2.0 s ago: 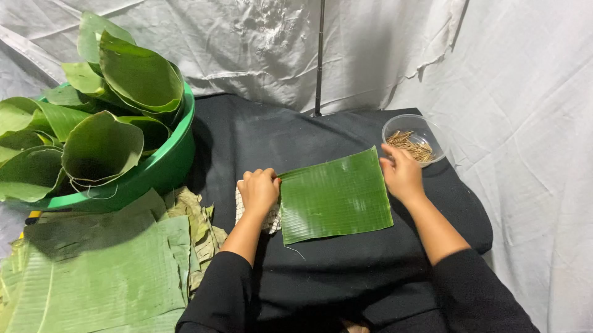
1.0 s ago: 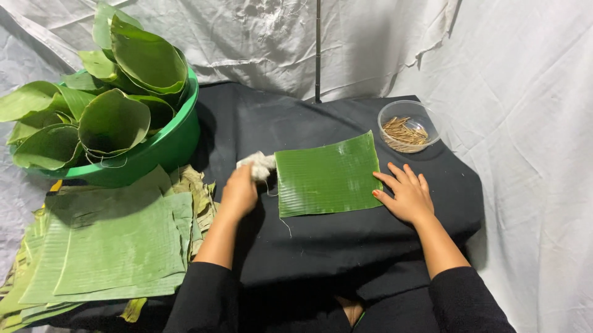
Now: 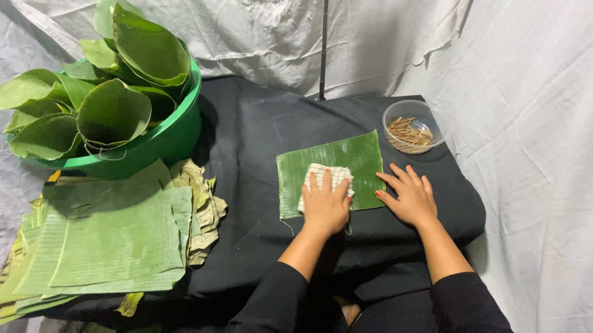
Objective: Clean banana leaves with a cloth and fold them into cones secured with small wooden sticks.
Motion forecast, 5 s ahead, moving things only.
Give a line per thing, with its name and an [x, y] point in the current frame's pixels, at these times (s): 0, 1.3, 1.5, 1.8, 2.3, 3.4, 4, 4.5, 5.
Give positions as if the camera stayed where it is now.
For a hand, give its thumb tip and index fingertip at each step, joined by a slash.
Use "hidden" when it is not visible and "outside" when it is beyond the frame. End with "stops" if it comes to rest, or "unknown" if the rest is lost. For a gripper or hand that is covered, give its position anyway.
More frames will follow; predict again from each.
white checkered cloth: [326, 186] [327, 172] [332, 167] [290, 166] [326, 176] [292, 185] [305, 172] [316, 176] [281, 185]
left hand: [350, 196]/[347, 182] [353, 178]/[347, 163] [356, 174]/[350, 159] [312, 167]/[305, 155] [350, 181]/[344, 167] [316, 187]/[310, 172] [328, 175]/[321, 162] [342, 183]/[334, 168] [307, 188]/[296, 172]

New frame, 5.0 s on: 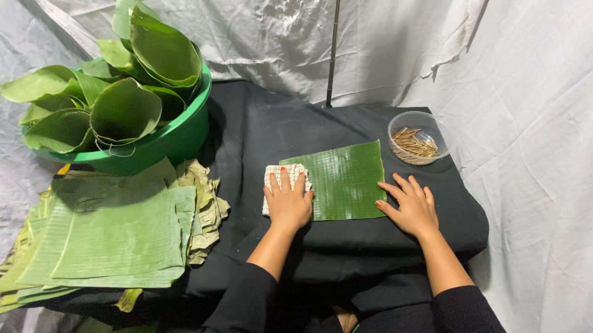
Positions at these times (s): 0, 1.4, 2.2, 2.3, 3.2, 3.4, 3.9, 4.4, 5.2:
white checkered cloth: [286, 188] [357, 188] [361, 174] [366, 175] [356, 162] [312, 178] [364, 175] [357, 189] [335, 194]
left hand: [312, 192]/[301, 176] [283, 204]/[281, 182] [284, 205]/[281, 184] [283, 204]/[282, 183] [283, 204]/[281, 183] [282, 205]/[280, 184] [284, 205]/[281, 183] [282, 205]/[280, 183] [284, 212]/[280, 184]
right hand: [378, 202]/[380, 185] [336, 194]/[338, 178] [345, 181]/[341, 167] [350, 180]/[347, 167] [337, 165]/[338, 156] [296, 189]/[293, 177] [345, 178]/[343, 165] [340, 197]/[336, 181] [319, 206]/[313, 191]

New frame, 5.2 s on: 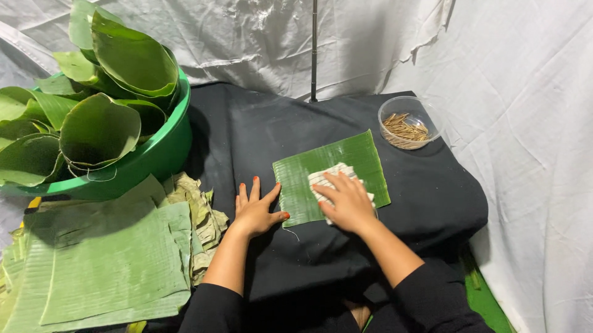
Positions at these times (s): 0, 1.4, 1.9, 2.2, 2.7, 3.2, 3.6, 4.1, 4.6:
white checkered cloth: [339, 190] [335, 181] [409, 177] [438, 178] stops
left hand: [287, 215]/[278, 186] [289, 214]/[279, 185] [288, 215]/[279, 186] [288, 215]/[279, 186] [289, 229]/[289, 202] [289, 223]/[288, 206] [278, 197]/[278, 193] [263, 175]/[266, 175] [253, 163]/[256, 158]
right hand: [322, 203]/[314, 188] [316, 195]/[311, 177] [392, 188]/[385, 171] [421, 186]/[415, 169] [400, 192]/[396, 182] [388, 199]/[386, 195] [388, 183]/[387, 181] [397, 162]/[396, 162] [375, 137]/[372, 136]

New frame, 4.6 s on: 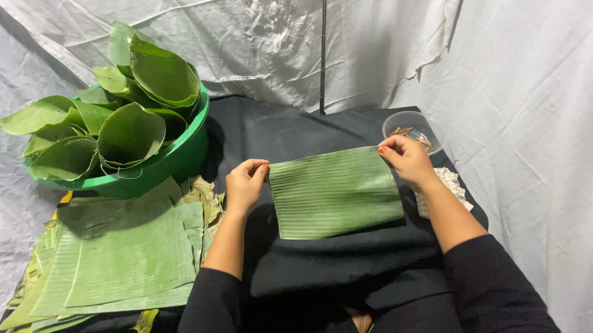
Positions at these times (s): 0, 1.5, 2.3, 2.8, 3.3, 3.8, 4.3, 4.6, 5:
green banana leaf piece: [335, 193] [326, 189] [325, 185] [321, 192] [320, 196] [319, 197] [319, 194] stops
left hand: [265, 169]/[268, 165] [282, 196]/[275, 174] [277, 191]/[273, 172] [275, 181]/[260, 162] [269, 179]/[269, 170] [263, 177]/[267, 172] [261, 174]/[265, 170] stops
right hand: [381, 150]/[379, 148] [364, 201]/[365, 183] [365, 201]/[368, 181] [363, 205]/[363, 186] [362, 207]/[361, 188] [361, 208]/[360, 190] [361, 207]/[360, 189] [362, 203]/[362, 186] [382, 170]/[376, 162]

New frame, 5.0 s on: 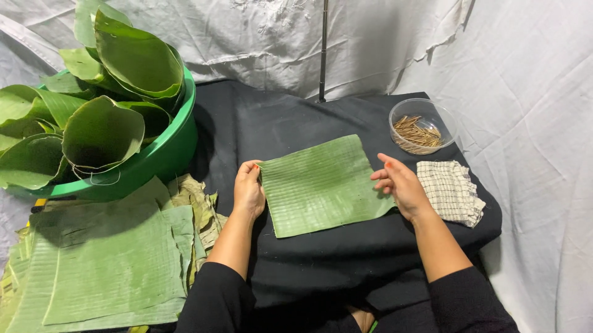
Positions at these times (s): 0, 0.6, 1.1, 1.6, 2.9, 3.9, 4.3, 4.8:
green banana leaf piece: [322, 187] [332, 190] [331, 191] [333, 189] [332, 192] [330, 194] [331, 195] [329, 189]
left hand: [256, 166]/[261, 162] [267, 165]/[271, 162] [272, 172]/[273, 167] [266, 172]/[268, 169] [265, 177]/[272, 171] [276, 180]/[267, 161] [279, 179]/[281, 176] [283, 183]/[279, 172]
right hand: [389, 165]/[381, 155] [395, 145]/[386, 153] [387, 145]/[370, 158] [385, 145]/[372, 161] [386, 149]/[371, 158] [373, 154]/[370, 158] [363, 171]/[365, 162] [352, 185]/[357, 161]

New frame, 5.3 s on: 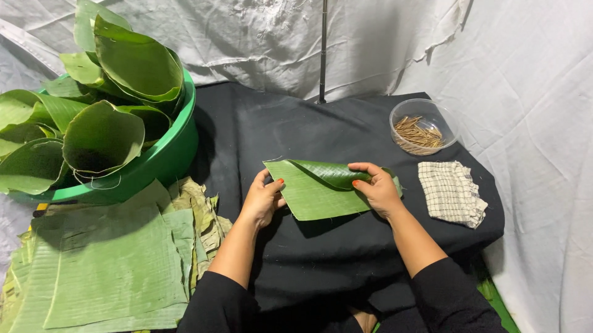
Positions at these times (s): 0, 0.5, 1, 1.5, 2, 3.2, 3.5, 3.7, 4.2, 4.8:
green banana leaf piece: [329, 187] [330, 183] [331, 184] [332, 184] [333, 173] [320, 184] [324, 184] [334, 181] [347, 185] [340, 186]
left hand: [283, 180]/[275, 168] [279, 189]/[285, 161] [293, 197]/[288, 181] [292, 182]/[283, 187] [320, 192]/[315, 166] [309, 205]/[307, 169] [304, 194]/[314, 169] [322, 219]/[315, 167] [334, 229]/[333, 196] [325, 208]/[328, 212]
right hand: [352, 186]/[350, 165] [355, 193]/[343, 170] [348, 184]/[344, 176] [339, 204]/[339, 186] [349, 184]/[353, 152] [336, 181]/[333, 148] [322, 186]/[325, 143] [339, 187]/[335, 135] [350, 178]/[356, 128] [343, 178]/[340, 134]

